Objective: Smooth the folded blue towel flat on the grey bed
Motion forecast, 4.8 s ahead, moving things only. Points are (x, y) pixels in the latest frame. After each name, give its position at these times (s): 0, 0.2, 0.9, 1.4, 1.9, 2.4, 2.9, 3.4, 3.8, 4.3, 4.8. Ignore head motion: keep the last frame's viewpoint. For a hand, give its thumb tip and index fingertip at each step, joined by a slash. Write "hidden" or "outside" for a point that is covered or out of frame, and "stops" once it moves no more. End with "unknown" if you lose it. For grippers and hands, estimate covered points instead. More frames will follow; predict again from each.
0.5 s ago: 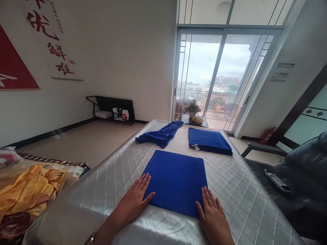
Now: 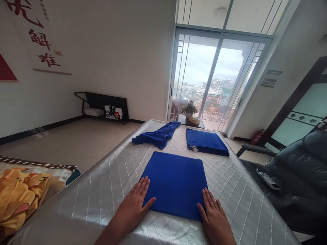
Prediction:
left hand: (153, 200)/(150, 180) (154, 199)/(150, 180) (153, 199)/(150, 179) (155, 197)/(152, 178) (203, 195)/(198, 178) (175, 180)/(170, 167) (160, 175)/(154, 164) (160, 175)/(154, 164) (156, 173)/(150, 163) (162, 172)/(155, 163) (201, 174)/(195, 165)
right hand: (199, 205)/(202, 191) (199, 206)/(203, 191) (196, 184)/(200, 173) unknown

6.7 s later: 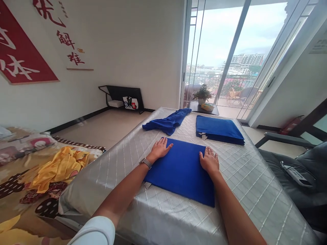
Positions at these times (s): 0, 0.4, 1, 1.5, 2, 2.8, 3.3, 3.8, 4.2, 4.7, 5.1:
left hand: (172, 144)/(167, 139) (208, 152)/(204, 146) (186, 146)/(184, 141) (174, 142)/(169, 137) (170, 140)/(165, 136) (166, 140)/(162, 136) (165, 140)/(162, 136) (193, 155)/(192, 147) (207, 154)/(204, 147) (206, 154)/(204, 148) (204, 153)/(201, 146)

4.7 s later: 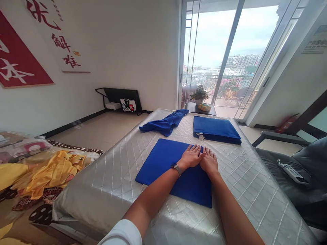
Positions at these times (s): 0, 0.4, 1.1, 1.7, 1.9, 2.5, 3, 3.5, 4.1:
left hand: (203, 154)/(202, 148) (201, 153)/(198, 146) (168, 144)/(166, 139) (164, 143)/(162, 138) (164, 143)/(161, 138) (174, 146)/(171, 138) (195, 174)/(192, 159) (162, 163)/(159, 153) (161, 162)/(157, 153)
right hand: (201, 154)/(204, 148) (202, 153)/(204, 148) (201, 153)/(205, 148) (201, 153)/(205, 147) (202, 154)/(205, 147) (200, 163)/(206, 156) (200, 164)/(205, 156) unknown

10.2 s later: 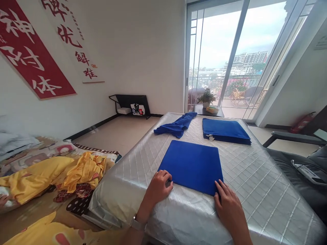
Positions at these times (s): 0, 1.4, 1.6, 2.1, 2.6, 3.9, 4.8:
left hand: (170, 181)/(172, 181) (170, 181)/(171, 181) (170, 181)/(172, 181) (171, 181)/(171, 182) (171, 180)/(171, 181) (191, 183)/(189, 170) (170, 175)/(169, 166)

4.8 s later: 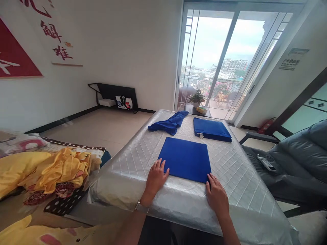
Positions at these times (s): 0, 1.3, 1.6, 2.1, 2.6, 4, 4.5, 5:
left hand: (168, 169)/(166, 161) (165, 171)/(165, 172) (165, 170)/(166, 172) (181, 169)/(183, 169) (204, 174)/(202, 163) (170, 164)/(165, 155) (170, 165)/(164, 155) (208, 169)/(204, 159)
right hand: (208, 183)/(208, 175) (205, 175)/(207, 168) (203, 176)/(206, 168) (203, 175)/(206, 167) (204, 177)/(206, 168) (203, 166)/(206, 159) (203, 167)/(205, 160) (204, 169)/(204, 160)

